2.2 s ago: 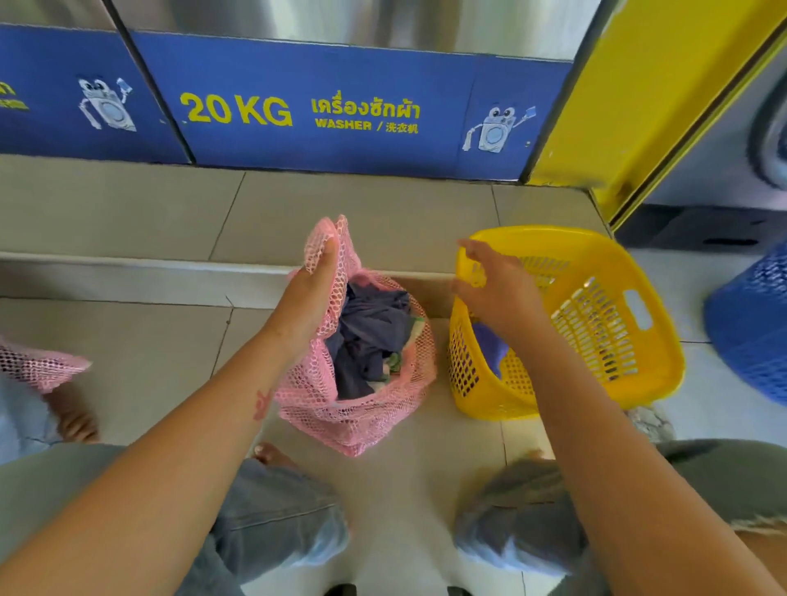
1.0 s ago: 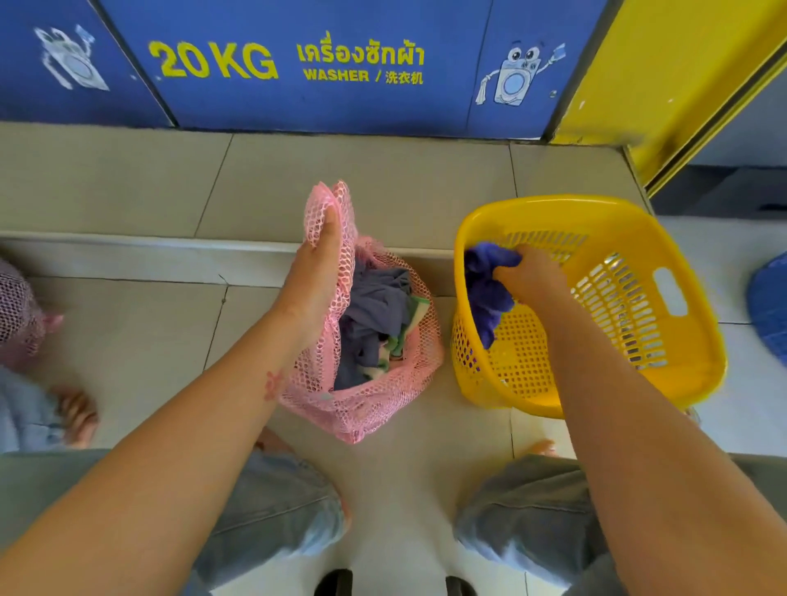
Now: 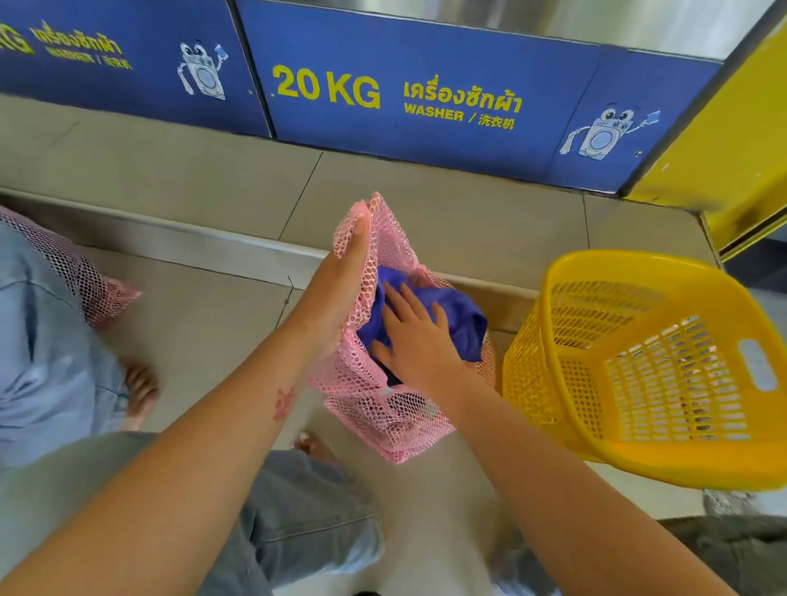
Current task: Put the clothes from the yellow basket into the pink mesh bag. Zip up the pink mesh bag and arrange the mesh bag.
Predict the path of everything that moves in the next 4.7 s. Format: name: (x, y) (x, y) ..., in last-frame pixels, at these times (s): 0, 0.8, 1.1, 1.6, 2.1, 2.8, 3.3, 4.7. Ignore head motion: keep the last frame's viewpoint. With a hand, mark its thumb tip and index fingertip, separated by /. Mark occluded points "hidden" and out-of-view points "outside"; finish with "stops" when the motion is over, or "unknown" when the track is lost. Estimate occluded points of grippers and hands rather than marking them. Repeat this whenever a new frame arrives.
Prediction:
pink mesh laundry bag: (391, 356) (388, 360) (392, 369) (381, 362) (391, 356) (414, 375) (424, 383) (417, 387)
blue-purple cloth: (430, 317) (402, 327) (367, 356) (354, 302) stops
left hand: (374, 207)/(384, 230) (361, 226)/(370, 229) (380, 239)/(407, 248) (360, 256)/(368, 247) (360, 283)/(369, 281) (430, 250)/(425, 231) (427, 273)/(426, 282) (436, 273)/(436, 283)
right hand: (367, 340)/(374, 299) (445, 343)/(461, 323) (368, 342)/(359, 317) (404, 292)/(409, 277) (449, 244)/(445, 241) (451, 275)/(445, 268) (443, 305)/(434, 302) (450, 312)/(443, 312)

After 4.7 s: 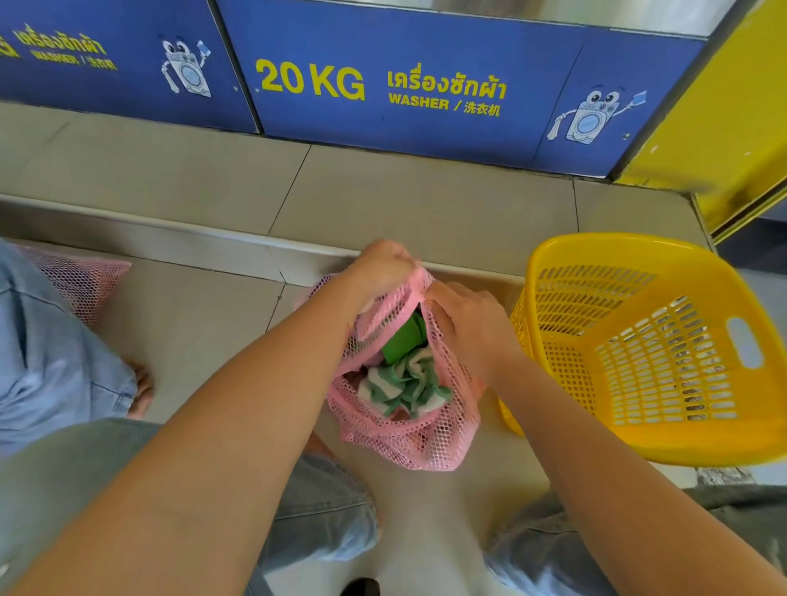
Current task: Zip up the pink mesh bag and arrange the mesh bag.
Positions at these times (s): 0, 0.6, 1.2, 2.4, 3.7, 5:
pink mesh laundry bag: (403, 375) (403, 362) (401, 361) (405, 346) (396, 355) (401, 346)
left hand: (419, 261)/(419, 271) (426, 285)/(395, 307) (425, 279)/(421, 289) (411, 364)/(382, 335) (391, 312)/(377, 322) (382, 303)/(357, 275)
right hand: (433, 299)/(427, 300) (426, 308)/(424, 308) (417, 319)/(413, 322) (451, 263)/(441, 284) (405, 305)/(401, 307) (451, 334)/(494, 333)

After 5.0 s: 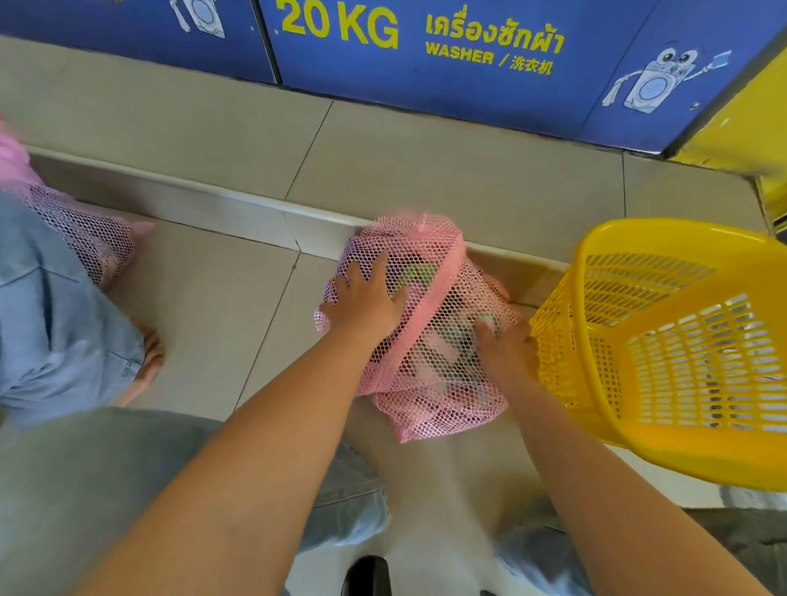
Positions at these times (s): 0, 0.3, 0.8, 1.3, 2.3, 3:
pink mesh laundry bag: (424, 329) (423, 325) (416, 333) (408, 329) (484, 70) (483, 124)
blue-purple cloth: (350, 268) (350, 268) (350, 268) (356, 279) (408, 29) (401, 97)
left hand: (408, 283)/(381, 250) (395, 261)/(365, 247) (373, 279)/(335, 275) (368, 286)/(358, 306) (386, 26)/(383, 52) (510, 102)/(495, 53)
right hand: (480, 320)/(524, 321) (461, 308)/(513, 330) (462, 329)/(516, 335) (452, 320)/(463, 320) (571, 44)/(587, 48) (531, 120)/(568, 82)

